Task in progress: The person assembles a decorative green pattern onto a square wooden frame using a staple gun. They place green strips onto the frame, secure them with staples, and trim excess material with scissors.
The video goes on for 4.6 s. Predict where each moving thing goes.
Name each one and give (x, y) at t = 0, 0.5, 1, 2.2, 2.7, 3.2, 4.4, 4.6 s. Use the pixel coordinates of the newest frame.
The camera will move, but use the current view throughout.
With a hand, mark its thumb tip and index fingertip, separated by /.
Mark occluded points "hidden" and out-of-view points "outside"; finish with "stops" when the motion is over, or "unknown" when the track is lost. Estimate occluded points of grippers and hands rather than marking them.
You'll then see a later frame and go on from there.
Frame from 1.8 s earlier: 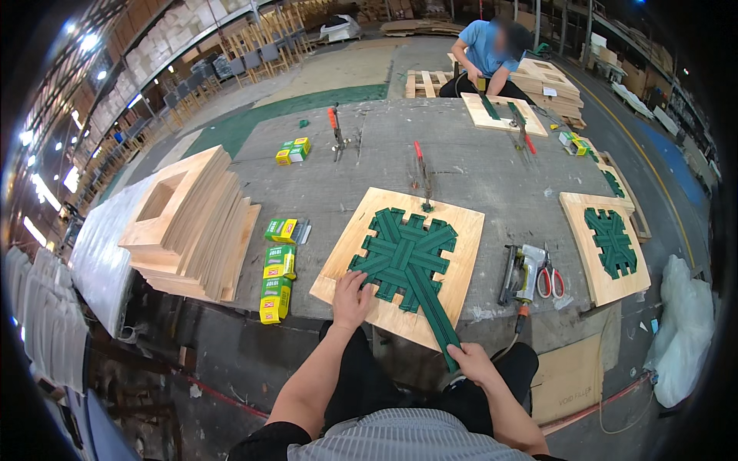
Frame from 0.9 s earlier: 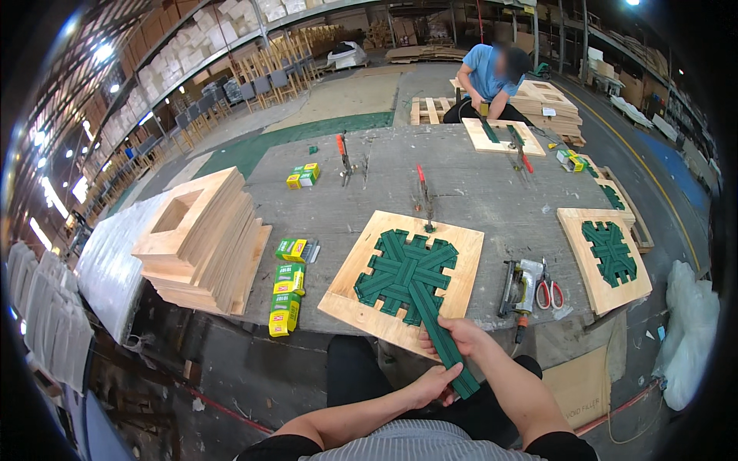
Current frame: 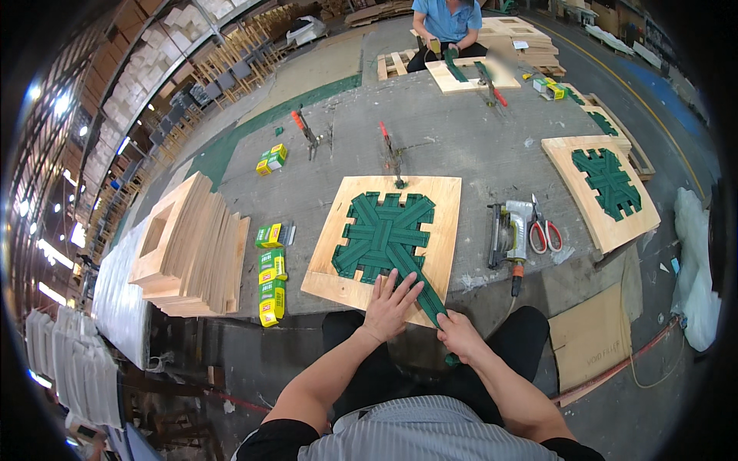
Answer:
green webbing strip: (434, 309) (436, 320) (437, 323) (441, 316) (442, 314) (447, 313) stops
pneumatic staple gun: (512, 233) (512, 233) (512, 233) (512, 233) (518, 233) (486, 232) (437, 294) (431, 297)
left hand: (404, 319)/(422, 282) (401, 315)/(425, 287) (404, 311)/(428, 292) (454, 327)/(463, 310) (457, 327)/(463, 313) (458, 324)/(462, 313) (456, 326)/(457, 315) (458, 328)/(457, 319)
right hand: (439, 314)/(435, 328) (444, 330)/(441, 345) (446, 337)/(445, 351) (448, 334)/(449, 337) (518, 231)/(535, 233) (474, 223)/(484, 223) (423, 299)/(430, 290) (419, 304)/(425, 294)

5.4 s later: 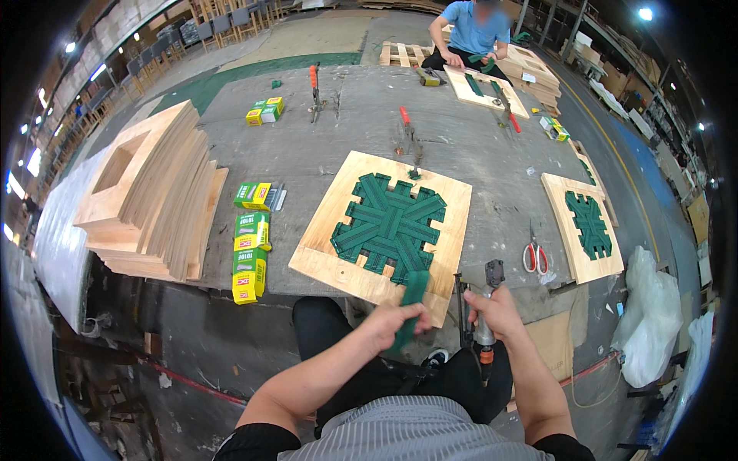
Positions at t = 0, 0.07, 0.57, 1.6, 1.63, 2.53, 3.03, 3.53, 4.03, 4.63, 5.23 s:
green webbing strip: (409, 309) (401, 299) (389, 265) (396, 273) (396, 273) (398, 271) (395, 269) (389, 266) (382, 271) (395, 273) (390, 263)
pneumatic staple gun: (484, 307) (484, 308) (470, 303) (454, 295) (453, 296) (458, 295) (505, 252) stops
red-handled scissors: (535, 252) (535, 252) (535, 252) (535, 252) (535, 252) (535, 252) (535, 252) (528, 250) (502, 250) (445, 272) (434, 280)
left hand: (420, 304)/(425, 305) (414, 293)/(413, 286) (411, 271)/(406, 253) (423, 271)/(418, 258) (423, 272)/(418, 258) (420, 271)/(416, 253) (417, 279)/(411, 256) (408, 274)/(403, 254) (406, 264)/(402, 258) (417, 265)/(415, 260) (407, 246)/(408, 240)
right hand: (466, 295)/(468, 292) (465, 296)/(467, 292) (451, 302)/(452, 296) (435, 299)/(443, 293) (435, 298)/(443, 292) (438, 288)/(443, 283) (501, 232)/(500, 241) (525, 259)/(535, 250) (502, 267)/(506, 244) (457, 283)/(450, 264) (448, 285)/(440, 269)

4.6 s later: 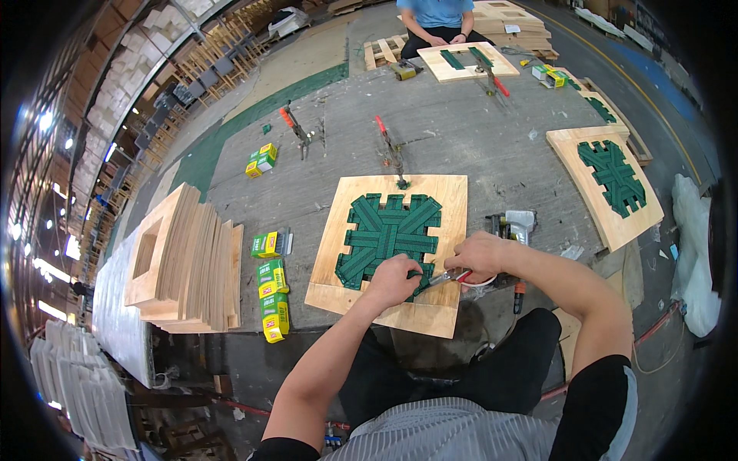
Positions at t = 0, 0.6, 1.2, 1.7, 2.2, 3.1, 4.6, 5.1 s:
wooden frame with woven green webbing: (390, 243) (390, 243) (390, 243) (390, 243) (390, 243) (384, 248) (538, 220) (625, 179)
green webbing strip: (398, 290) (387, 284) (389, 251) (411, 246) (421, 248) (376, 246) (415, 342) (359, 333)
red-handled scissors: (452, 277) (442, 287) (565, 223) stops
red-handled toggle clamp: (392, 151) (392, 151) (392, 151) (392, 151) (412, 153) (384, 129) stops
left hand: (418, 278)/(417, 273) (400, 264)/(402, 257) (384, 238)/(391, 236) (404, 243)/(402, 214) (411, 247)/(406, 213) (354, 228)/(365, 213) (430, 327)/(442, 317) (354, 329)/(376, 327)
right hand: (465, 286)/(455, 268) (455, 291)/(444, 276) (563, 216)/(571, 205) (407, 138)/(409, 130) (370, 103)/(376, 110) (481, 322)/(482, 314) (556, 286)/(552, 271) (627, 215)/(626, 209)

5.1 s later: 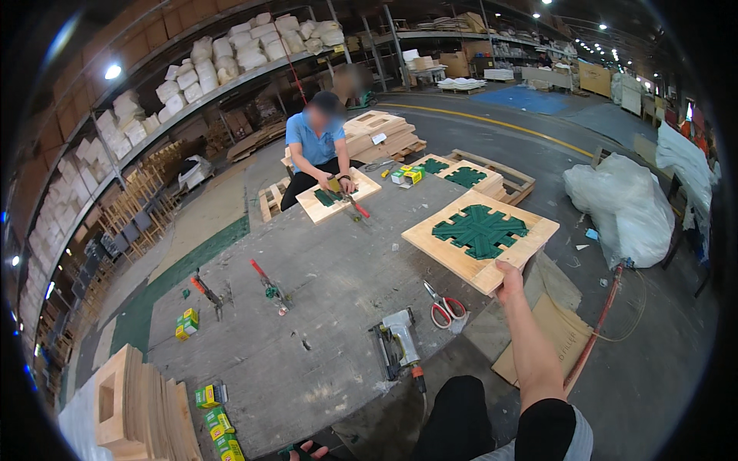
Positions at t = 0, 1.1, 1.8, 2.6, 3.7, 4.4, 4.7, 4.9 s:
green webbing strip: (300, 451) (317, 429) (323, 418) (325, 415) (355, 427) (417, 391) (427, 372) (426, 364)
bare square wooden frame: (110, 399) (110, 399) (109, 400) hidden (200, 365) (307, 410) stops
left hand: (293, 448)/(313, 443) (304, 443)/(277, 417) (138, 409)/(121, 399) unknown
right hand: (498, 258)/(498, 252) (324, 428)/(315, 424) (324, 410)/(317, 404) (319, 394)/(310, 390) (347, 419)/(342, 419) (410, 390)/(399, 395) (419, 350)/(425, 345) (407, 349)/(422, 336)

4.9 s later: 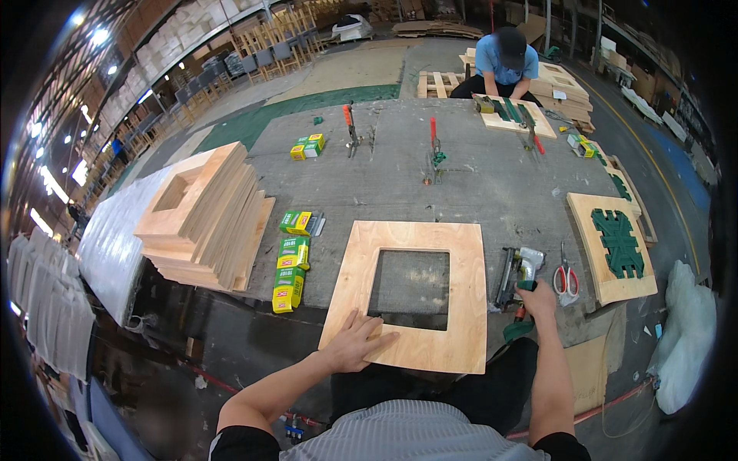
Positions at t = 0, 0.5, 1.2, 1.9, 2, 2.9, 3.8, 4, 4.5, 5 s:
green webbing strip: (521, 313) (552, 306) (429, 341) (403, 276) (405, 277) (399, 278) (400, 291) (406, 288) (427, 280) (420, 312)
pneumatic staple gun: (522, 277) (548, 271) stops
red-handled toggle clamp: (436, 150) (436, 150) (436, 150) (436, 150) (442, 158) (437, 170) stops
bare square wooden frame: (409, 290) (432, 270) (437, 260) (440, 263) (443, 264) (438, 267) (441, 260) stops
left hand: (369, 359)/(398, 332) (404, 342)/(431, 312) (435, 315)/(443, 307) (391, 258)/(397, 239) (392, 260)/(398, 238) (384, 262)/(391, 238) (384, 292)/(382, 279) (397, 289)/(398, 275) (415, 248)/(438, 246) (422, 280)/(426, 283)
right hand: (520, 288)/(535, 287) (565, 286)/(572, 283) (430, 321)/(421, 321) (426, 136)/(433, 122) (426, 123)/(435, 112) (463, 241)/(466, 236) (442, 312)/(449, 297) (450, 311)/(455, 294) (432, 312)/(434, 299) (445, 334)/(449, 321)

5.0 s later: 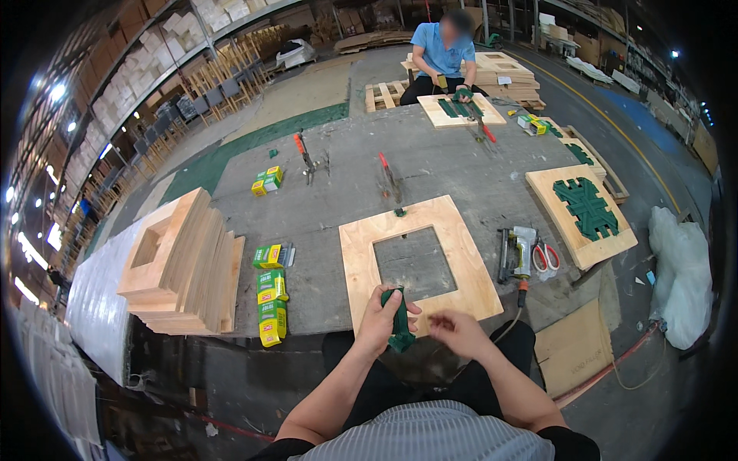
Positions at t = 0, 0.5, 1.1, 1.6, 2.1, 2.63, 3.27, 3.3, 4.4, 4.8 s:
green webbing strip: (399, 319) (403, 327) (405, 327) (407, 327) (406, 329) (403, 306) (396, 268) (396, 268) (399, 262) (393, 259)
left hand: (395, 289)/(400, 291) (398, 307)/(401, 313) (398, 310)/(402, 310) (402, 315)/(398, 304) (400, 311)/(396, 304) (387, 273)/(380, 263) (399, 286)/(395, 275) (399, 286)/(395, 275) (390, 252)/(385, 237) (388, 254)/(382, 237)
right hand: (430, 335)/(431, 322) (412, 308)/(413, 307) (412, 310)/(411, 304) (415, 308)/(412, 304) (413, 305)/(411, 300) (396, 263)/(397, 262) (389, 238)/(390, 238) (389, 238)/(391, 238) (391, 231)/(395, 229) (523, 241)/(531, 241)

